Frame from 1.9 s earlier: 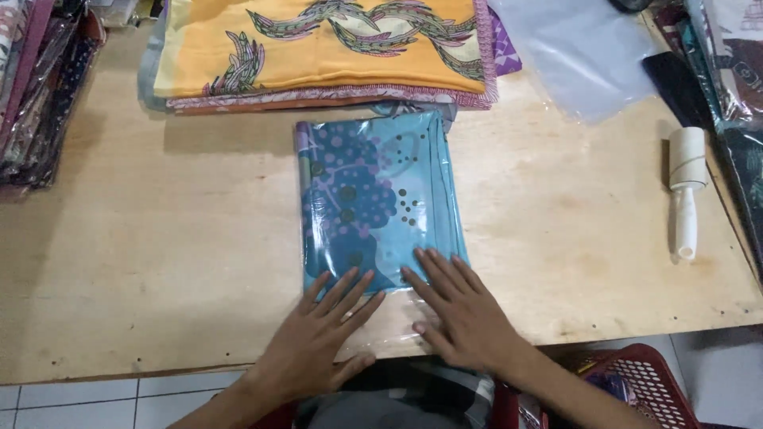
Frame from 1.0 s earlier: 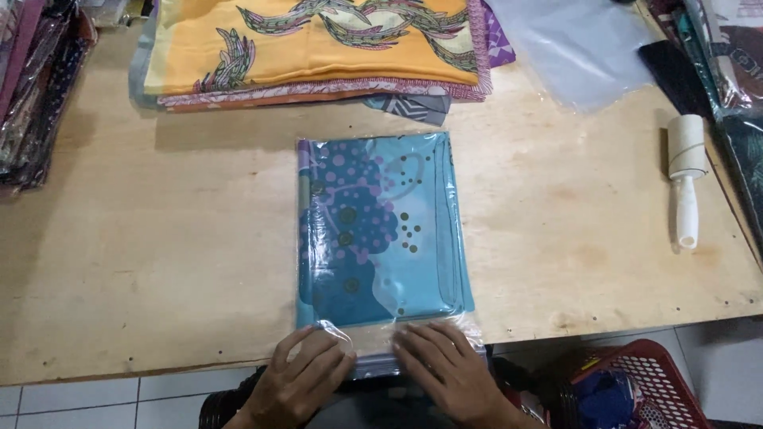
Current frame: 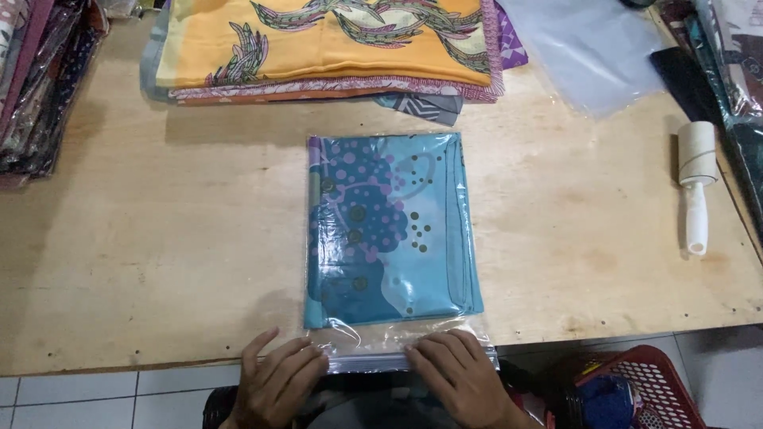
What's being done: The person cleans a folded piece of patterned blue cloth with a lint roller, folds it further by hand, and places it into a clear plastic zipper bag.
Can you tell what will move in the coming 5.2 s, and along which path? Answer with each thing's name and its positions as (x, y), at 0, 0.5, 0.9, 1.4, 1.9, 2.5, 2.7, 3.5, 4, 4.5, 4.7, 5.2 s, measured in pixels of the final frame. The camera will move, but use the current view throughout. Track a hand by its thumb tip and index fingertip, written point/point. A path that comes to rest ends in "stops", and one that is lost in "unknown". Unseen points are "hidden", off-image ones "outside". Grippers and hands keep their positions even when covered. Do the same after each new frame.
left hand: (328, 365)/(324, 360) (311, 365)/(303, 361) (306, 360)/(303, 359) (319, 360)/(315, 359) (323, 360)/(318, 354) (330, 356)/(325, 351) (336, 356)/(331, 351) (343, 345)/(338, 345) (349, 346)/(347, 348) (360, 348)/(356, 348) (357, 348)/(356, 352) (365, 347)/(365, 347)
right hand: (420, 371)/(407, 346) (418, 375)/(407, 345) (422, 373)/(408, 346) (420, 378)/(408, 344) (400, 388)/(388, 347) (398, 386)/(380, 347) (397, 383)/(382, 346) (397, 376)/(383, 346) (398, 377)/(383, 345) (397, 377)/(386, 346) (396, 375)/(388, 345) (400, 367)/(394, 342)

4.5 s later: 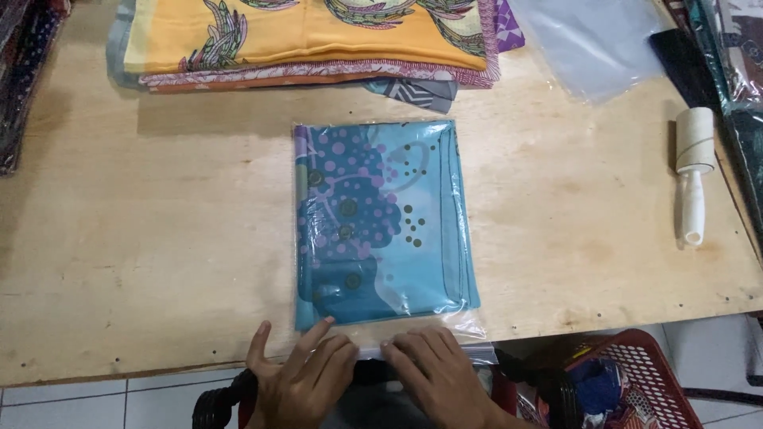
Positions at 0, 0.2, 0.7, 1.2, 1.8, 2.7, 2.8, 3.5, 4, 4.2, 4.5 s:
left hand: (355, 350)/(350, 350) (352, 350)/(350, 355) (359, 348)/(359, 349) (365, 349)/(365, 350) (372, 353)/(373, 348) (380, 346)/(377, 352) (382, 347)/(380, 348) (388, 344)/(384, 350) (386, 345)/(384, 348) (393, 345)/(391, 346) (392, 344)/(391, 349)
right hand: (393, 376)/(382, 346) (392, 375)/(383, 345) (396, 366)/(389, 342) (399, 362)/(392, 342) (400, 362)/(392, 339) (403, 366)/(397, 341) (402, 363)/(397, 342) (406, 366)/(399, 341) stops

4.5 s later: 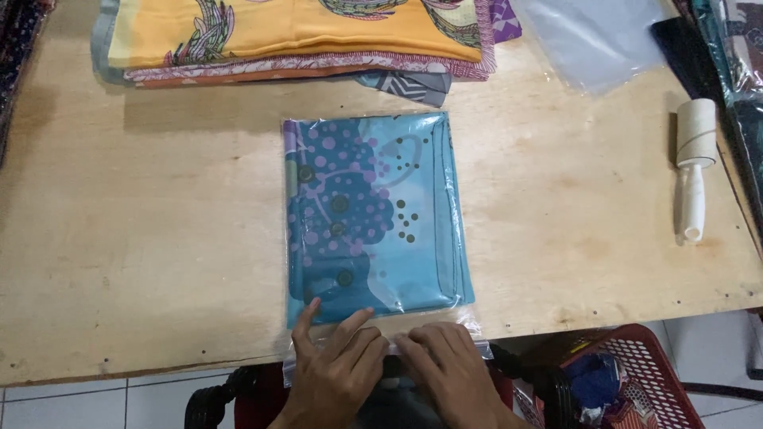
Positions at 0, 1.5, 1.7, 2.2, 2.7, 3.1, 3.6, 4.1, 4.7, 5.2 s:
left hand: (385, 342)/(383, 346) (394, 341)/(392, 342) (396, 337)/(394, 338) (399, 337)/(397, 338) (399, 339)/(398, 340) (401, 340)/(400, 341) (401, 343)/(400, 341) (409, 342)/(409, 344) (419, 339)/(418, 347) (424, 339)/(423, 340)
right hand: (402, 368)/(397, 338) (405, 360)/(404, 336) (408, 358)/(406, 335) (410, 353)/(409, 335) (412, 352)/(408, 336) (415, 360)/(407, 339) (424, 355)/(418, 338) (436, 348)/(428, 346) (450, 352)/(444, 344) (460, 350)/(452, 334)

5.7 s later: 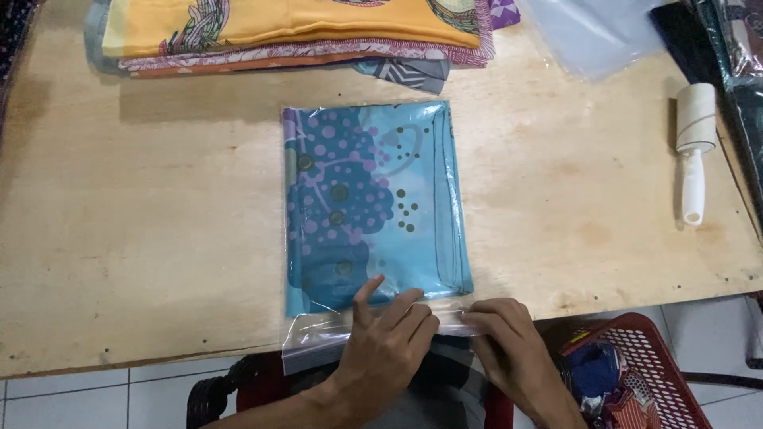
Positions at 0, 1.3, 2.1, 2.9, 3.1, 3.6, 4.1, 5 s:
clear zipper bag with folded blue patterned cloth: (377, 222) (375, 221) (389, 231) (410, 215) (404, 201) (401, 199) (411, 198) (417, 193)
left hand: (428, 320)/(429, 329) (444, 323)/(445, 328) (385, 235)/(386, 212) (334, 298)/(317, 248) (417, 408)/(441, 344) (378, 139)/(372, 108) (388, 145)/(370, 114) (406, 107)/(395, 71)
right hand: (471, 334)/(459, 320) (471, 332)/(461, 324) (517, 356)/(494, 312) (508, 148)/(505, 116) (431, 75)/(425, 64) (433, 131)/(467, 108) (418, 110)/(434, 82) (428, 107)/(445, 71)

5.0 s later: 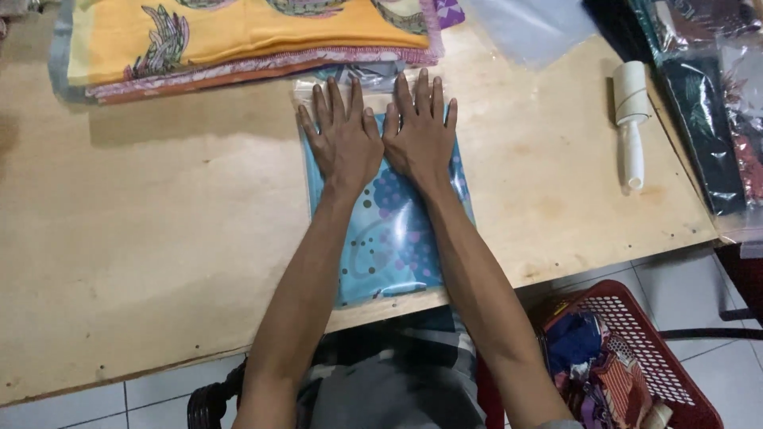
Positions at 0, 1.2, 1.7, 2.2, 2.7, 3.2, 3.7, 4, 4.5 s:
left hand: (367, 111)/(354, 79) (369, 115)/(357, 83) (369, 112)/(354, 82) (370, 113)/(357, 86) (360, 100)/(352, 85) (376, 92)/(373, 83) (380, 86)/(382, 75) (380, 86)/(379, 76) (376, 80)/(380, 77)
right hand: (388, 109)/(400, 75) (390, 110)/(400, 78) (389, 107)/(399, 76) (390, 110)/(401, 78) (391, 109)/(405, 80) (394, 108)/(409, 79) (404, 102)/(415, 80) stops

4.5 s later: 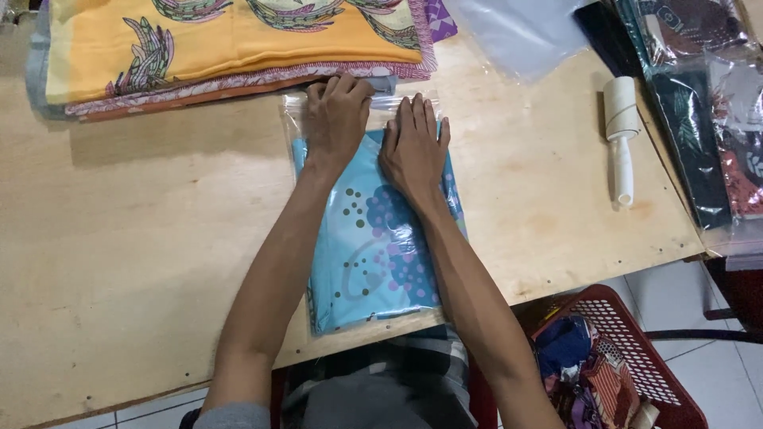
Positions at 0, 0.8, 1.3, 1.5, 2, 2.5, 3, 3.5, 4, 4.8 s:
clear zipper bag with folded blue patterned cloth: (376, 211) (374, 215) (376, 213) (376, 212) (375, 209) (377, 207) (379, 209) (371, 232) (364, 227) (342, 210)
left hand: (368, 97)/(372, 94) (361, 101)/(369, 98) (364, 99)/(368, 113) (367, 101)/(370, 109) (368, 93)/(359, 103) (363, 94)/(369, 97) (370, 99)/(365, 104) (360, 110)/(347, 141) (321, 98)/(312, 129) (229, 105)/(243, 92)
right hand: (393, 122)/(404, 98) (388, 111)/(386, 118) (377, 103)/(370, 117) (381, 107)/(373, 120) (380, 103)/(377, 120) (378, 111)/(367, 130) (384, 110)/(379, 138) (363, 110)/(368, 157) (352, 146)/(346, 183) (350, 165)/(361, 204)

